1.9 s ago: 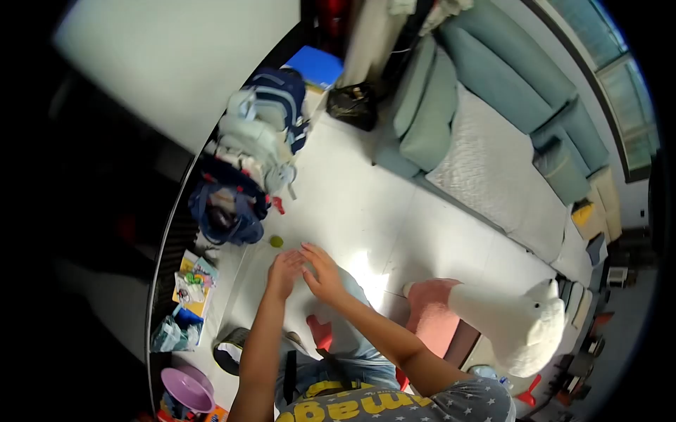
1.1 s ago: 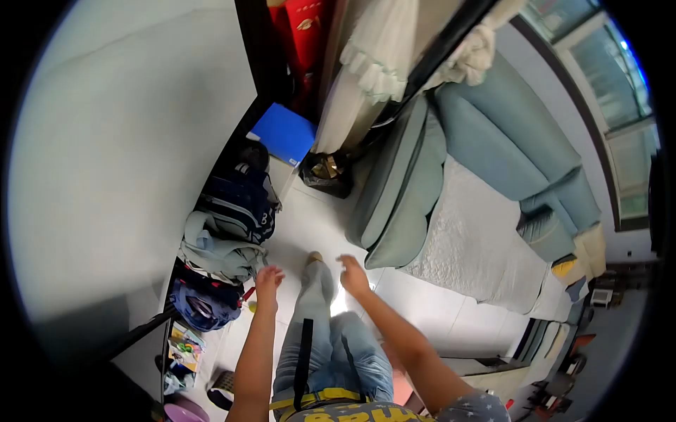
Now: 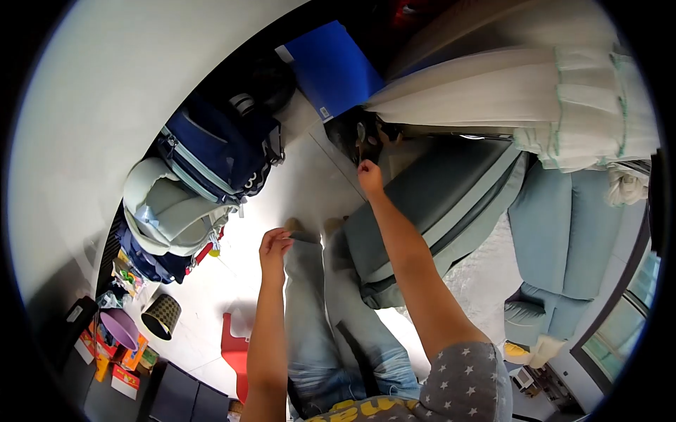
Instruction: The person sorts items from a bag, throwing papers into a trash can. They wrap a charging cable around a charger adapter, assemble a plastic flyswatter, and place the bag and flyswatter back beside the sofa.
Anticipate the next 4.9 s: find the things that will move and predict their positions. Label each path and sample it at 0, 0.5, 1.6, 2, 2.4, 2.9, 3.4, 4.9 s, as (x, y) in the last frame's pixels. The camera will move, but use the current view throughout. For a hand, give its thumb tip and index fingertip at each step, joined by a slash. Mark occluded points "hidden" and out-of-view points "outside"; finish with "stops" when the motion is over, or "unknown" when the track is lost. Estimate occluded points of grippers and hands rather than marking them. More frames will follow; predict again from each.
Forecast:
black plastic bag: (355, 135) (327, 197) (241, 333) (213, 334) (208, 309) (204, 290) (200, 299) (200, 301)
left hand: (278, 239)/(280, 230) (310, 269)/(317, 263) outside/(204, 419) (198, 401)/(194, 396) (194, 362)/(192, 361) (195, 341)/(192, 341) (200, 341)/(197, 342) (200, 345)/(198, 346)
right hand: (363, 171)/(360, 171) (343, 270)/(338, 274) (232, 339)/(233, 334) (183, 347)/(184, 342) (178, 318)/(179, 316) (174, 290)/(178, 287) (211, 268)/(209, 262) (130, 284)/(126, 284)

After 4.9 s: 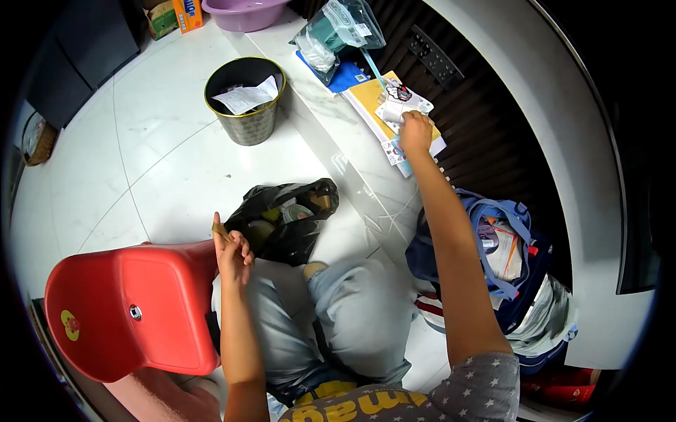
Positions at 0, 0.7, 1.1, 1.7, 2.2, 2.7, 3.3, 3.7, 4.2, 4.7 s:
black plastic bag: (280, 219) (272, 229) (273, 231) (285, 222) (283, 223) (277, 228) (269, 235) (276, 227) (281, 220) (285, 219)
small white packet: (396, 112) (267, 229) (280, 216) (287, 214) stops
pink packet with green loop: (412, 136) (412, 136) (412, 136) (418, 127) (432, 132) (341, 186) (265, 229) stops
left hand: (238, 238)/(216, 215) (237, 243)/(216, 219) (237, 244)/(220, 220) (247, 239)/(240, 221) (245, 238)/(239, 221) (232, 239)/(222, 222) (228, 250)/(214, 226) (232, 251)/(223, 225) (236, 246)/(228, 221) (239, 242)/(233, 218)
right hand: (406, 123)/(407, 116) (284, 224)/(270, 225) (291, 218)/(286, 201) (397, 146)/(415, 123) (432, 142)/(439, 130) (351, 186)/(347, 168) (283, 226)/(262, 219) (349, 156)/(345, 144) (384, 115)/(392, 79) (405, 106)/(400, 98)

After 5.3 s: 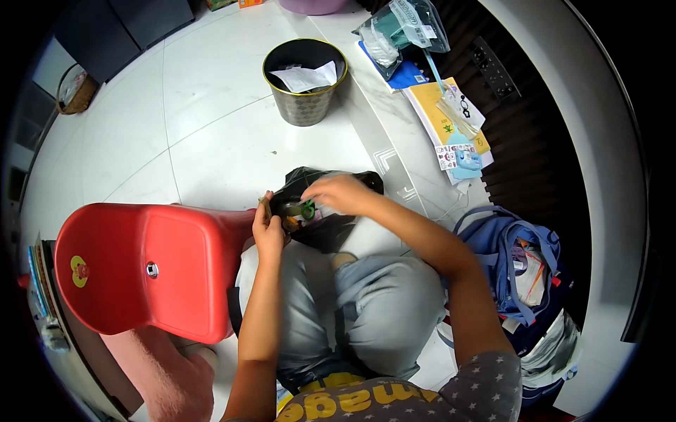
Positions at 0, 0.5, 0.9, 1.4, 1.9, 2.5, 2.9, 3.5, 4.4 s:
white cartoon sticker sheet: (322, 209) (336, 200) stops
small light blue packet: (468, 159) (468, 159) (465, 157) (413, 160) (456, 139) (447, 130) stops
patterned sticker sheet: (450, 156) (450, 156) (450, 156) (450, 156) (450, 156) (450, 156) (457, 156) (455, 153) (299, 210)
left hand: (273, 218)/(268, 194) (278, 224)/(273, 209) (288, 217)/(280, 210) (279, 218)/(280, 193) (276, 223)/(273, 192) (279, 223)/(277, 191) (282, 222)/(279, 191) (284, 224)/(279, 193) (275, 223)/(256, 195)
right hand: (318, 202)/(307, 197) (343, 182)/(342, 176) (451, 167)/(471, 148) (418, 160)/(417, 147) (448, 149)/(447, 139) (447, 135)/(453, 128) (461, 157)/(468, 141) (449, 166)/(452, 153) (322, 204)/(317, 196)

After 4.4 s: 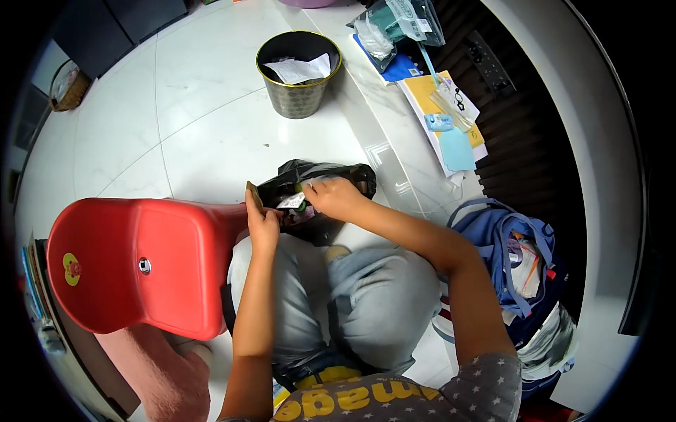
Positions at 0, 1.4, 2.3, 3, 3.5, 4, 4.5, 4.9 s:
small light blue packet: (438, 122) (438, 122) (438, 122) (438, 122) (434, 127) (291, 194) hidden hidden
left hand: (268, 215)/(248, 187) (276, 209)/(266, 183) (267, 212)/(255, 184) (262, 212)/(237, 187) (265, 218)/(244, 184) (264, 222)/(245, 191) (287, 211)/(286, 205) (283, 217)/(298, 209)
right hand: (316, 195)/(311, 187) (449, 99)/(461, 89) (441, 84)/(442, 83) (317, 193)/(314, 185) (427, 136)/(430, 124) (303, 197)/(295, 192) (356, 194)/(364, 184) (360, 187)/(358, 185)

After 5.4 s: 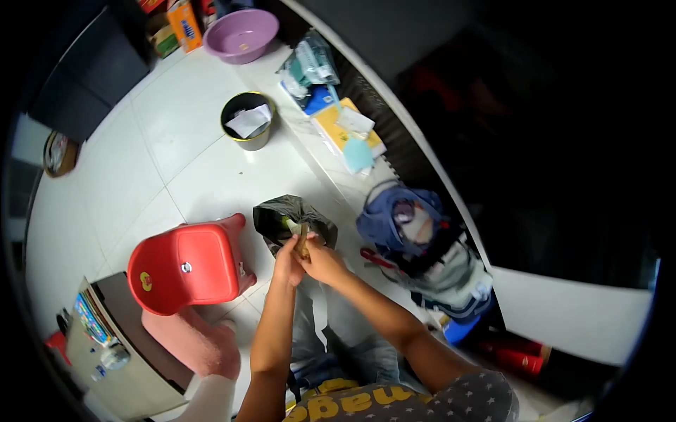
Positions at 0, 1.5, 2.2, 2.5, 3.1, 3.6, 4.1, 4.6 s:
black plastic bag: (294, 224) (429, 349) (414, 328) (412, 326) (413, 324) (412, 323) stops
pale yellow paper sheets: hidden hidden (395, 363) (395, 363) (398, 351) (396, 353) (395, 354) (403, 348)
left hand: (299, 239)/(302, 237) (450, 373)/(451, 370) (432, 345)/(435, 342) (431, 342)/(434, 339) (434, 339)/(436, 337) (432, 338)/(435, 338) (432, 339)/(435, 338) (427, 338)/(430, 335)
right hand: (303, 259)/(306, 240) (428, 376)/(427, 375) (393, 352)/(394, 356) (394, 352)/(393, 358) (395, 338)/(394, 340) (389, 345)/(389, 345) (394, 353)/(391, 357) (396, 351)/(395, 352)

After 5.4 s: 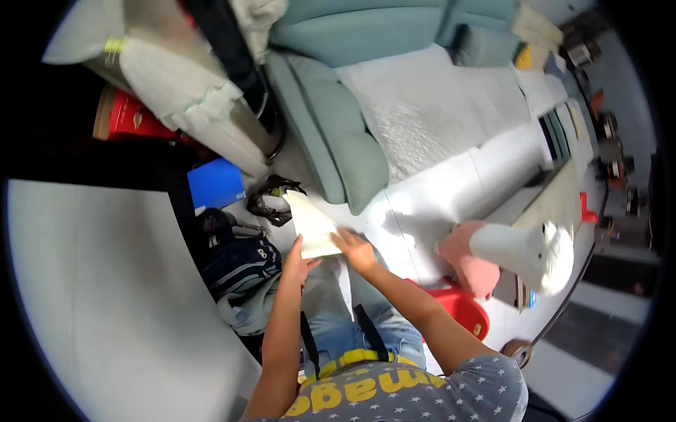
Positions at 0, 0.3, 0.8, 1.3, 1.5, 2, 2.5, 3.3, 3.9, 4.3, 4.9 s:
pale yellow paper sheets: (313, 226) (403, 276) (486, 352) (449, 410) (434, 421) outside (385, 398) (366, 378) (373, 388) stops
left hand: (299, 236)/(310, 237) (388, 266)/(389, 267) (488, 345)/(487, 340) (487, 391)/(483, 390) (465, 408)/(462, 408) outside (420, 394)/(418, 394) (405, 381)/(402, 381) (402, 402)/(399, 401) (395, 398)/(392, 402) (382, 393)/(379, 398)
right hand: (345, 247)/(334, 234) (428, 309)/(425, 298) (479, 377)/(486, 371) (436, 419)/(434, 420) outside outside (380, 405)/(380, 404) (377, 376)/(373, 377) outside (371, 386)/(360, 386) (371, 385)/(367, 383)

